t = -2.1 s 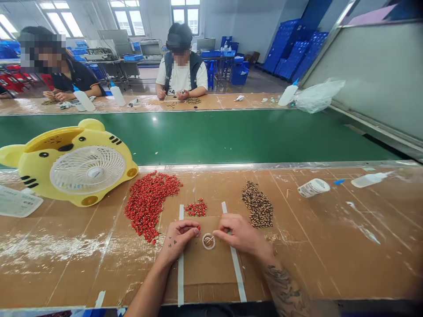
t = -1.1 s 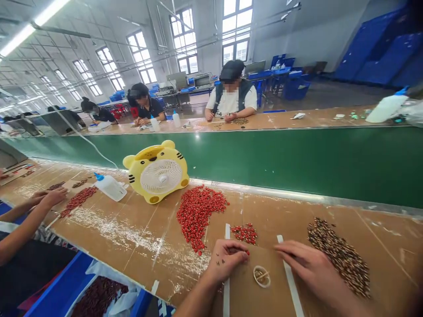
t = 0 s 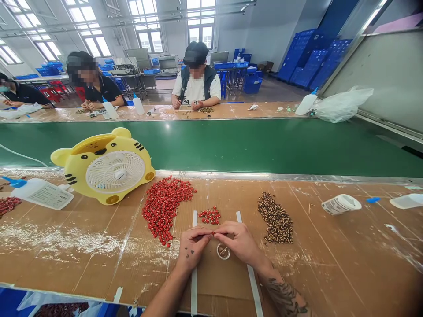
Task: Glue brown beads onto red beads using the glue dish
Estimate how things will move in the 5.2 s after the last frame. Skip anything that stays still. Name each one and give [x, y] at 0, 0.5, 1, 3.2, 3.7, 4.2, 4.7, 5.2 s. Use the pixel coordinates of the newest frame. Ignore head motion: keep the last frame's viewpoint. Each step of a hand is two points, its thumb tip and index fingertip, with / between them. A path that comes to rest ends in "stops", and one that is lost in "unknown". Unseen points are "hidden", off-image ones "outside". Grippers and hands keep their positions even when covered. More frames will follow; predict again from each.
thin wooden glue stick: [224, 251] [224, 251] [224, 251] hidden [223, 251] [227, 250] [223, 231] [223, 231]
red bead: [213, 232] [212, 229] [221, 220] hidden hidden hidden hidden hidden
brown bead: [214, 232] [214, 229] [222, 220] hidden hidden hidden hidden hidden
left hand: [212, 234]/[214, 235] [213, 233]/[214, 228] [173, 247]/[177, 245] [215, 235]/[214, 230] [216, 237]/[215, 234] [214, 234]/[214, 232] stops
right hand: [216, 234]/[212, 236] [217, 231]/[215, 235] [225, 219]/[223, 223] unknown

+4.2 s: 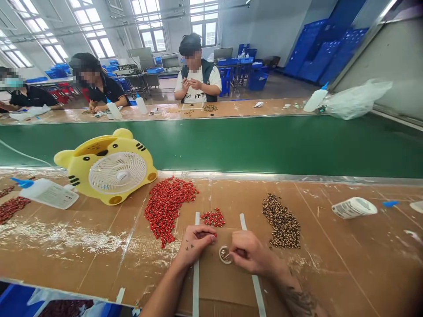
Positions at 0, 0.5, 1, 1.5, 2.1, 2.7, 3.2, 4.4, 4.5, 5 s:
thin wooden glue stick: [229, 254] [225, 234] [225, 234] [227, 254] stops
red bead: [215, 235] [217, 235] [215, 235] [216, 235] [215, 235] [213, 230] [214, 230] [214, 230] [222, 224] hidden
brown bead: hidden hidden hidden hidden hidden [215, 230] [215, 229] [216, 229] [223, 223] hidden
left hand: [216, 238]/[216, 235] [217, 237]/[217, 236] [216, 237]/[216, 234] [216, 237]/[215, 234] [216, 238]/[215, 235] [212, 234]/[214, 233] [213, 235]/[217, 234] [216, 232]/[213, 226] [210, 231]/[208, 223] [174, 240]/[178, 242]
right hand: [230, 251]/[237, 259] [232, 232]/[235, 241] [235, 233]/[239, 242] [263, 234]/[262, 237] [270, 245]/[270, 250] [218, 232]/[215, 232] [217, 232]/[214, 232] [219, 230]/[216, 232] [225, 224]/[222, 226] [232, 218]/[228, 219]

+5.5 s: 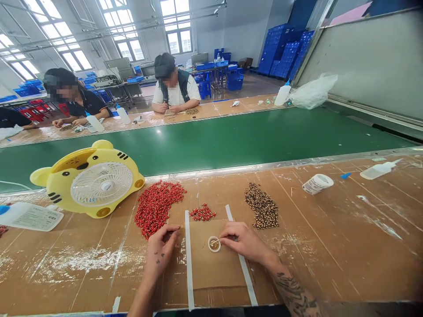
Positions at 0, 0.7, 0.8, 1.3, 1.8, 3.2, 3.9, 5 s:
thin wooden glue stick: [217, 242] [214, 242] [213, 243] [214, 243] [211, 227] [215, 244] stops
red bead: [179, 228] [202, 232] [202, 233] [201, 230] [203, 232] [202, 230] stops
left hand: [177, 231]/[179, 230] [201, 231]/[200, 227] [201, 232]/[200, 229] [200, 230]/[201, 227] [203, 231]/[203, 229] [204, 231]/[203, 229] [203, 231]/[203, 229] [200, 231]/[202, 230]
right hand: [222, 240]/[221, 243] [213, 243]/[216, 246] [213, 245]/[217, 248] [215, 241]/[220, 246] [217, 223]/[220, 230] [254, 207]/[251, 209] [252, 209]/[249, 211] [211, 227]/[211, 226]

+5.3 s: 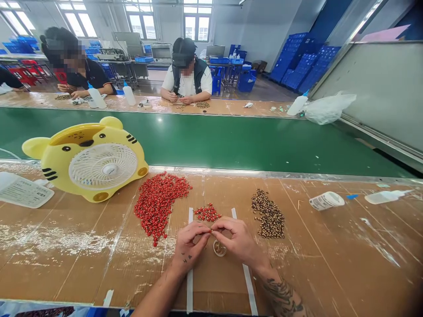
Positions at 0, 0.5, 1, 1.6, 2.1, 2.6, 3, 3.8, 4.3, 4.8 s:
thin wooden glue stick: [220, 247] [220, 247] [220, 247] [220, 247] [220, 247] [220, 246] [220, 245] [224, 235] [217, 230] [221, 246]
red bead: [210, 231] [210, 230] [209, 233] [220, 214] [221, 217] hidden hidden hidden hidden hidden
brown bead: [212, 230] [211, 230] [210, 232] [222, 214] [222, 216] hidden hidden hidden hidden hidden
left hand: [208, 235]/[213, 233] [206, 234]/[212, 232] [209, 234]/[209, 234] [193, 230]/[192, 220] [158, 246]/[161, 241] [171, 252]/[174, 255] [211, 236]/[210, 233] stops
right hand: [214, 231]/[212, 234] [212, 231]/[209, 234] [211, 233]/[208, 235] [222, 215]/[219, 217] [229, 218]/[224, 218] [219, 240]/[216, 242] [220, 252]/[221, 255] [230, 233]/[232, 240] [223, 226]/[225, 235] [228, 242]/[233, 244]

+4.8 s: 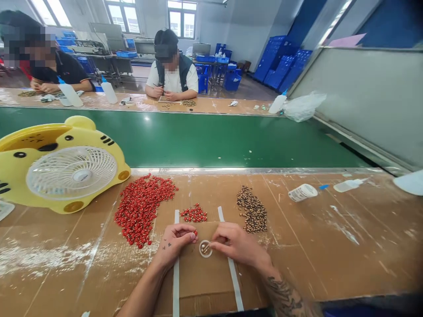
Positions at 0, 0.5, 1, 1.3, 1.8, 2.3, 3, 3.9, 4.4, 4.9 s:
red bead: [196, 234] [196, 233] [194, 230] [195, 231] [195, 231] [195, 231] [208, 218] hidden hidden hidden
brown bead: hidden hidden [206, 229] [197, 231] [196, 230] [197, 231] [209, 218] hidden hidden hidden
red bead: hidden hidden hidden hidden hidden hidden hidden hidden [146, 250] [189, 241]
left hand: [196, 235]/[196, 232] [196, 233]/[195, 231] [195, 231]/[195, 228] [196, 233]/[196, 230] [195, 232]/[197, 231] [195, 234]/[195, 233] [182, 238]/[185, 232] [143, 249]/[147, 252] [141, 259]/[145, 263] [189, 243]/[190, 237]
right hand: [214, 242]/[219, 244] [243, 213]/[240, 217] [208, 227]/[207, 229] [199, 230]/[200, 234] [199, 232]/[196, 234] [198, 232]/[197, 236] [210, 218]/[208, 220] [215, 232]/[211, 233] [208, 241]/[209, 245] [204, 248]/[206, 252]

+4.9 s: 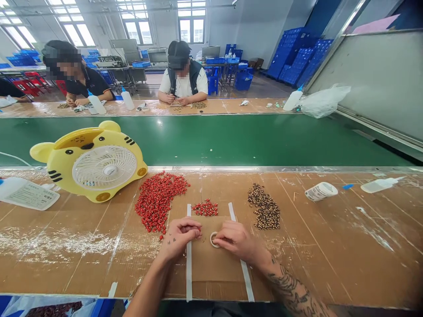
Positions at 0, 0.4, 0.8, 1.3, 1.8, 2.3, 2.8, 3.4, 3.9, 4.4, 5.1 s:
thin wooden glue stick: [215, 239] [216, 238] [216, 237] [214, 222] [212, 223] [217, 238] stops
red bead: [200, 231] [204, 226] stops
brown bead: hidden hidden hidden hidden hidden hidden hidden hidden [246, 203] [233, 208] [232, 204]
right hand: [214, 238]/[216, 243] [217, 238]/[221, 245] [218, 236]/[221, 243] [222, 218]/[225, 226] [216, 220]/[222, 230] [221, 235]/[231, 241] [253, 207]/[250, 209] [256, 208]/[251, 211] [248, 206]/[245, 208] [237, 209]/[234, 214] [235, 206]/[232, 208]

